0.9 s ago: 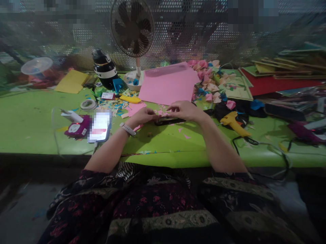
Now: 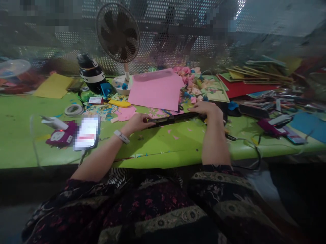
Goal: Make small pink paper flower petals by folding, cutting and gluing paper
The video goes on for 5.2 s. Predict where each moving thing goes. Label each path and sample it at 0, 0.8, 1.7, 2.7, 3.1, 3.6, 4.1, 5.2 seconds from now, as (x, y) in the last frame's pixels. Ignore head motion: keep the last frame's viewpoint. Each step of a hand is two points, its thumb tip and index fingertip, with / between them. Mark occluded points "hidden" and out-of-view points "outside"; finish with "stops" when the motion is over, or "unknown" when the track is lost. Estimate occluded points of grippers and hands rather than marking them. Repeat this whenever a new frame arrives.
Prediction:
black stapler: (172, 119) (173, 118) (172, 118) (160, 117) (155, 120) (154, 120) (155, 120) (158, 117)
left hand: (155, 123)/(153, 122) (155, 120)/(151, 123) (154, 119)/(150, 124) (150, 111)/(152, 121) (146, 106)/(151, 118) (143, 105)/(143, 112) (133, 119)/(130, 116) (134, 118)/(130, 115)
right hand: (185, 110)/(193, 113) (187, 106)/(194, 111) (179, 98)/(183, 98) (152, 118)/(151, 112) (150, 124)/(147, 117) (151, 125)/(147, 116) (155, 124)/(152, 120) (155, 122)/(156, 117)

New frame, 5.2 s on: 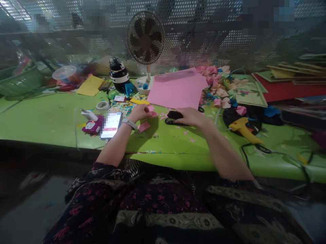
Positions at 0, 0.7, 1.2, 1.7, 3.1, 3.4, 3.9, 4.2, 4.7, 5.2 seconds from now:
small stack of pink paper petals: (151, 110) (165, 111) (166, 111) (165, 111) (166, 112) (166, 112) (165, 112) (160, 112) (168, 119) (167, 119)
left hand: (152, 116)/(148, 114) (165, 112)/(166, 111) (165, 113)/(164, 116) (164, 115)/(164, 116) (166, 113)/(162, 117) (165, 114)/(162, 115) (164, 114)/(162, 115) (158, 113)/(157, 114) (169, 123)/(167, 122) (169, 122)/(166, 120)
right hand: (171, 122)/(173, 117) (167, 109)/(171, 115) (167, 111)/(171, 113) (166, 110)/(172, 115) (165, 109)/(172, 115) (165, 110)/(172, 115) (166, 109)/(171, 115) (171, 113)/(174, 111) (168, 117)/(171, 109) (165, 102)/(167, 101)

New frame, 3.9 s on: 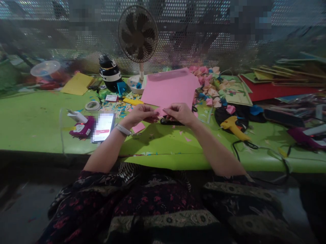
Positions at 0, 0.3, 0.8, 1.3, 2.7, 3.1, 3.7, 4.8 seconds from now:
small stack of pink paper petals: (160, 112) (155, 112) (163, 119) (162, 119) stops
left hand: (159, 114)/(157, 115) (153, 113)/(151, 114) (164, 123)/(163, 122) (164, 122)/(161, 120) stops
right hand: (162, 109)/(166, 115) (166, 113)/(169, 111) (163, 116)/(165, 109) (159, 102)/(162, 101) (149, 106)/(154, 107) (148, 107)/(153, 107) unknown

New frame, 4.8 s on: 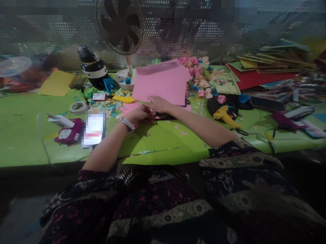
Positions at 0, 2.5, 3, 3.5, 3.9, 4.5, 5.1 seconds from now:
small stack of pink paper petals: (154, 115) (153, 113) (153, 113) (153, 113) (153, 114) (154, 114) (149, 109)
left hand: (157, 117)/(154, 116) (170, 104)/(169, 104) unknown

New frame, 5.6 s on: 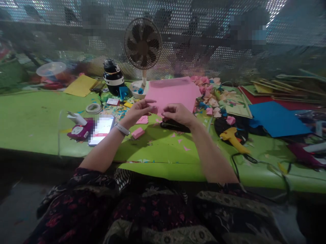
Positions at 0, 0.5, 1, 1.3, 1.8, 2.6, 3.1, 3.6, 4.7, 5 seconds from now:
left hand: (156, 109)/(156, 104) (155, 106)/(153, 111) (157, 107)/(153, 113) (156, 107)/(152, 111) (155, 106)/(152, 110) (159, 110)/(157, 114) (160, 113)/(156, 115) (160, 115)/(156, 119) (153, 109)/(155, 104) (153, 109)/(155, 104)
right hand: (161, 115)/(162, 114) (158, 112)/(159, 113) (159, 113)/(160, 111) (159, 113)/(160, 107) (158, 111)/(164, 105) (160, 114)/(160, 102) (160, 114)/(156, 109) (155, 111)/(161, 114) (158, 105)/(161, 111) (157, 108)/(160, 111)

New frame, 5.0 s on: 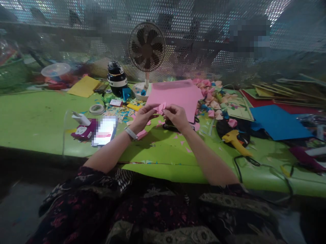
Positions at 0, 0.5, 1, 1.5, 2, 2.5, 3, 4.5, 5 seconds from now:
right hand: (161, 110)/(163, 112) (162, 111)/(163, 113) (164, 112)/(164, 104) (163, 111)/(159, 109) (160, 115)/(155, 109) (158, 116)/(155, 105) (161, 114)/(157, 108) stops

